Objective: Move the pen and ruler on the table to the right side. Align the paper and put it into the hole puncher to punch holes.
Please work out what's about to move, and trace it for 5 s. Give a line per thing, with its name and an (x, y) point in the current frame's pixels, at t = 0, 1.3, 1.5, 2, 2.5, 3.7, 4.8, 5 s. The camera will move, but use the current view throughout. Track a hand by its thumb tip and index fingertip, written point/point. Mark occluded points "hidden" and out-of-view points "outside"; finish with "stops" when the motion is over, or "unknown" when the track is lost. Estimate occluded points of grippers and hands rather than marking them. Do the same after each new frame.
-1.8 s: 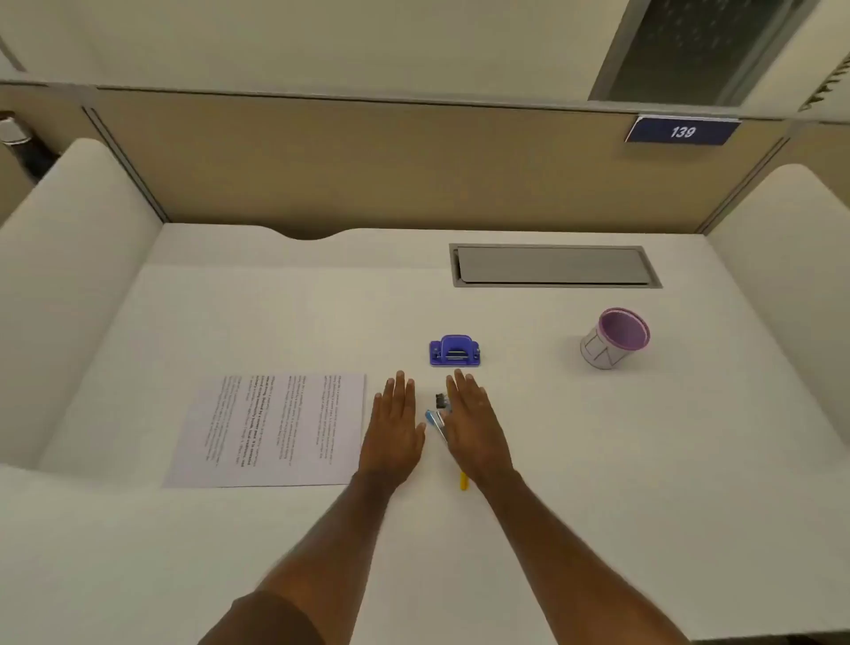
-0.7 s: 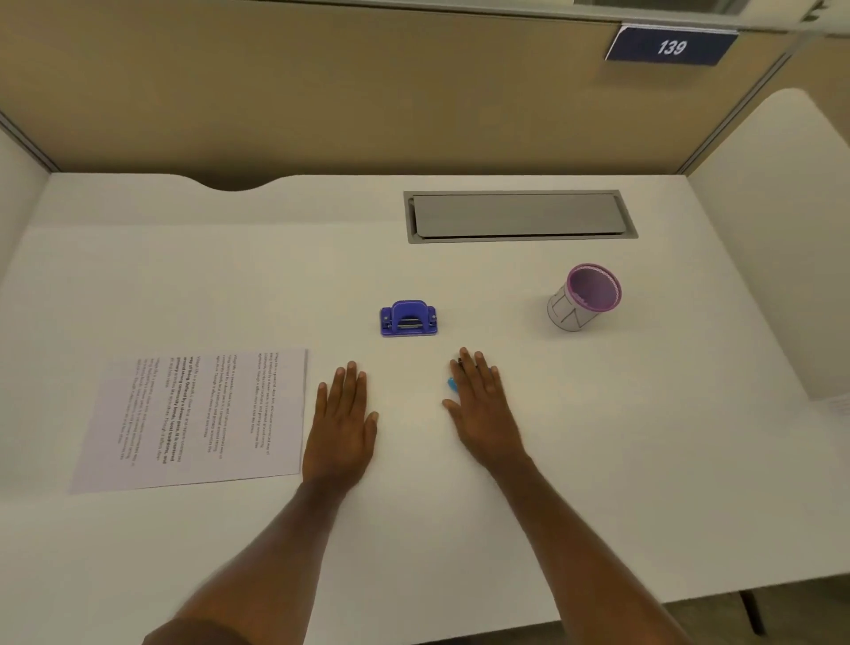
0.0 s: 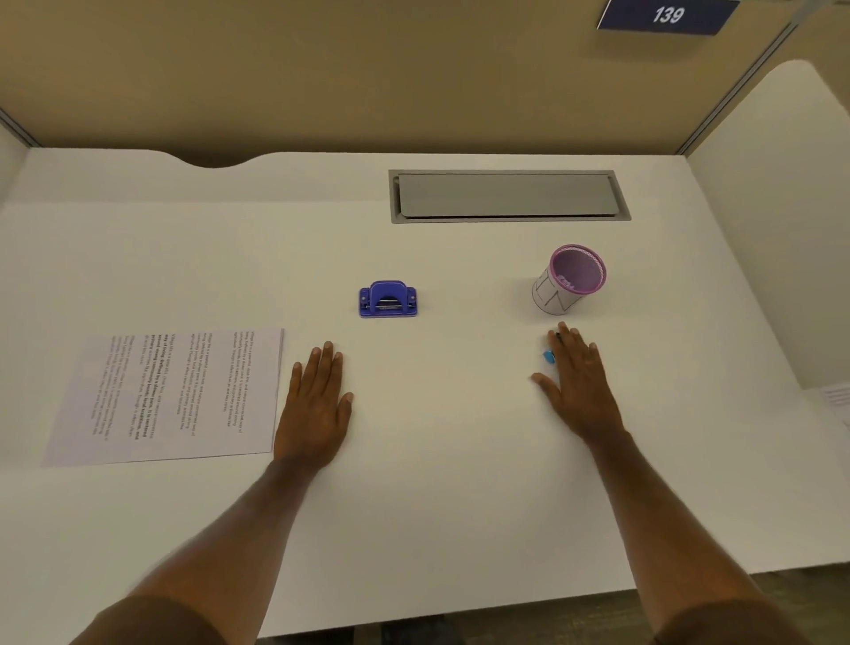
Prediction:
stationery bunch (yellow pen, metal ruler, clips): (551, 358) (572, 372) stops
stack of printed paper sheets: (173, 395) (173, 395) (173, 395) (173, 394) (171, 394) (386, 402) (387, 371) (386, 369)
left hand: (345, 393)/(335, 355) (164, 379)/(162, 341) (170, 387)/(166, 349) (174, 389)/(166, 350) (172, 386)/(166, 343) (288, 382)/(289, 397) (297, 350)/(298, 365) (296, 347)/(297, 363)
right hand: (537, 373)/(557, 336) (273, 350)/(280, 351) (277, 356)/(297, 352) (281, 351)/(274, 373) (260, 402)/(266, 411) (464, 413)/(462, 410) (462, 378)/(463, 378) (460, 376)/(461, 375)

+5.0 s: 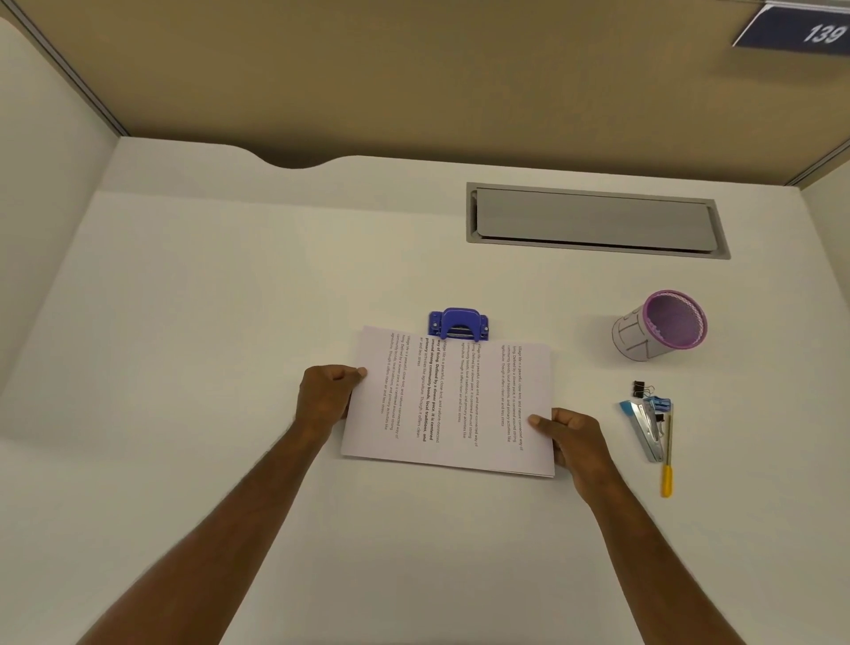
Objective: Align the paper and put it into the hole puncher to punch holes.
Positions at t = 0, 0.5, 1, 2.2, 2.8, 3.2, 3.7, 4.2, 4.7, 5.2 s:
left hand: (363, 370)/(362, 385) (363, 367)/(364, 380) (356, 367)/(358, 379) (412, 299)/(408, 283) (512, 295)/(490, 259) (512, 292)/(483, 250) (500, 290)/(479, 252) (508, 293)/(479, 246) (447, 405)/(434, 358) (439, 412)/(427, 370)
right hand: (530, 419)/(531, 419) (530, 414)/(531, 414) (536, 393)/(535, 402) (549, 377)/(544, 395) (565, 375)/(559, 388) (490, 398)/(521, 358) (490, 401)/(520, 361) (490, 399)/(521, 360) (508, 381)/(525, 348) (497, 315)/(509, 328)

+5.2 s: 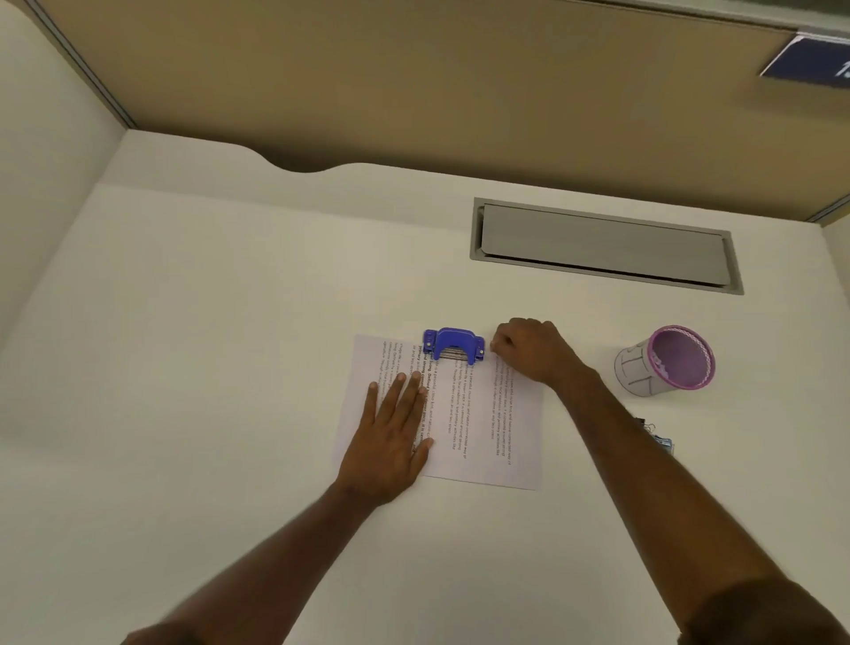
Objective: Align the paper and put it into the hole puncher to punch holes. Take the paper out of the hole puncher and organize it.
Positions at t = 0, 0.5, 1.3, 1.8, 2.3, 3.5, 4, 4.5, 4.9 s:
stack of printed paper sheets: (444, 411) (444, 411) (446, 433) (409, 479) (383, 516) (422, 466) (438, 447) (440, 460) (439, 463)
left hand: (427, 435)/(419, 389) (428, 434)/(419, 388) (408, 430)/(391, 373) (349, 344)/(362, 348) (417, 442)/(376, 443) (377, 430)/(372, 418) (377, 423)/(371, 401) (380, 435)/(374, 408) (381, 440)/(378, 413)
right hand: (496, 337)/(508, 351) (527, 378)/(537, 387) (524, 450)/(527, 460) (494, 517)/(494, 521) (491, 531)/(488, 531) (495, 482)/(488, 476) (502, 485)/(511, 453) (498, 488)/(498, 480) (505, 491)/(505, 481)

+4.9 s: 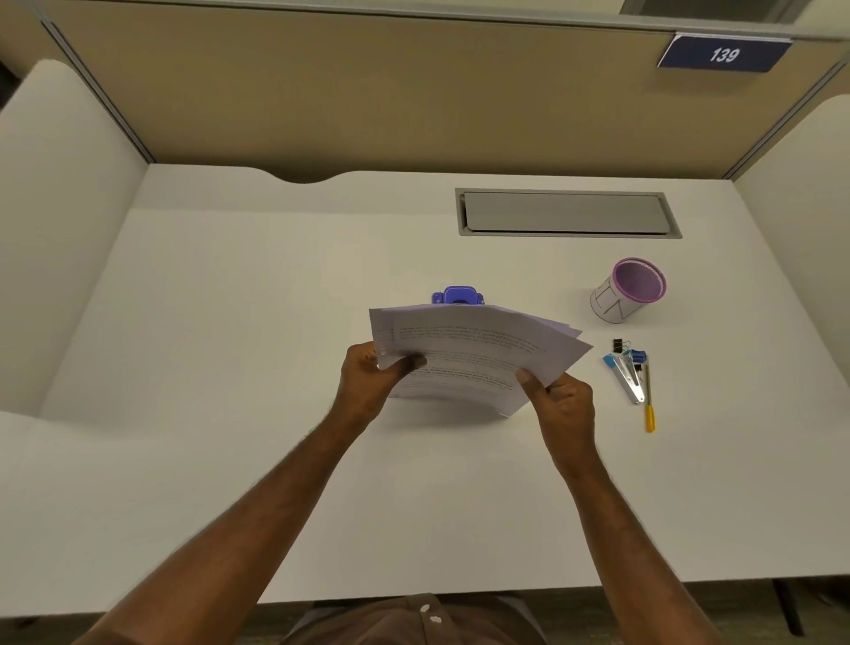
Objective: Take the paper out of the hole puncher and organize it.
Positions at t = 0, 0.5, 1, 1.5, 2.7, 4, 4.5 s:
stack of printed paper sheets: (469, 356) (470, 364) (468, 354) (469, 354) (489, 339) (551, 333) (473, 317)
left hand: (420, 354)/(415, 331) (419, 359)/(410, 331) (421, 355)/(411, 327) (422, 353)/(413, 323) (439, 327)/(450, 320) (521, 323)/(517, 301) (427, 303)/(425, 309)
right hand: (522, 365)/(522, 351) (519, 378)/(525, 363) (520, 369)/(520, 356) (514, 368)/(522, 356) (523, 345)/(531, 316) (564, 350)/(596, 321) (492, 324)/(501, 305)

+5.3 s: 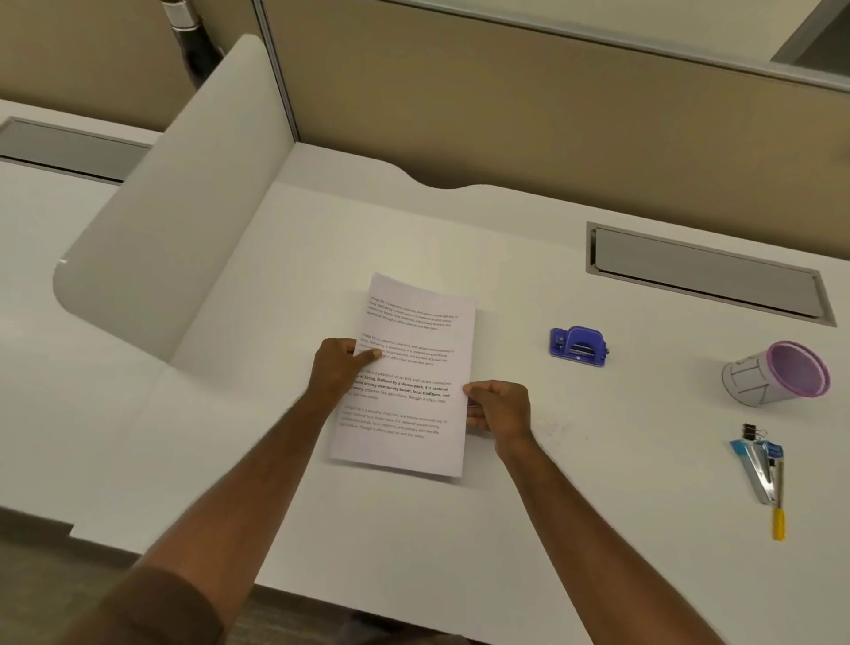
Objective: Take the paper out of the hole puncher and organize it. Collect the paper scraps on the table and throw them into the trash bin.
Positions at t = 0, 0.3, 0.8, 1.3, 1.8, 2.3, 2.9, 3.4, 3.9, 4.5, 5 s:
stack of printed paper sheets: (408, 376) (395, 368) stops
left hand: (382, 353)/(355, 365) (358, 335)/(349, 353) (335, 335)/(343, 340) (331, 332)/(338, 337) (486, 368)/(488, 345) (528, 394)/(514, 359) (524, 392)/(514, 355) (525, 393)/(515, 356) (525, 394)/(515, 358) (526, 393)/(515, 357) (518, 399)/(512, 361)
right hand: (466, 390)/(465, 393) (448, 382)/(448, 387) (454, 382)/(449, 392) (462, 390)/(455, 395) (592, 422)/(576, 413) (609, 426)/(607, 403) (583, 378)/(582, 361) (586, 379)/(580, 361) (582, 423)/(575, 419) (561, 403)/(560, 402) (574, 469)/(555, 484)

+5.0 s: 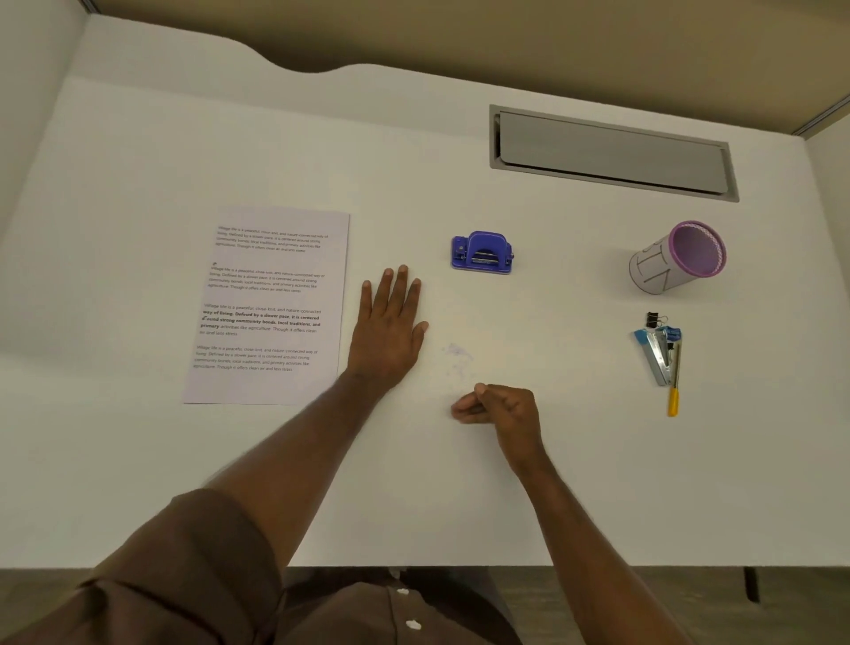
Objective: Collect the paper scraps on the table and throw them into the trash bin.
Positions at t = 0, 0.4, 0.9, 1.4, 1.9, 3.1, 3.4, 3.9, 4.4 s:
small paper scraps: (458, 358) (453, 351) (451, 350) (449, 350) (450, 344) (459, 343) (520, 315) (698, 245) (689, 246)
right hand: (479, 385)/(461, 403) (469, 313)/(449, 326) (463, 356)/(451, 341) (471, 398)/(458, 386) (462, 349)/(460, 338) (470, 343)/(479, 336) (523, 313)/(544, 322) (692, 248)/(711, 243) (721, 232)/(725, 233)

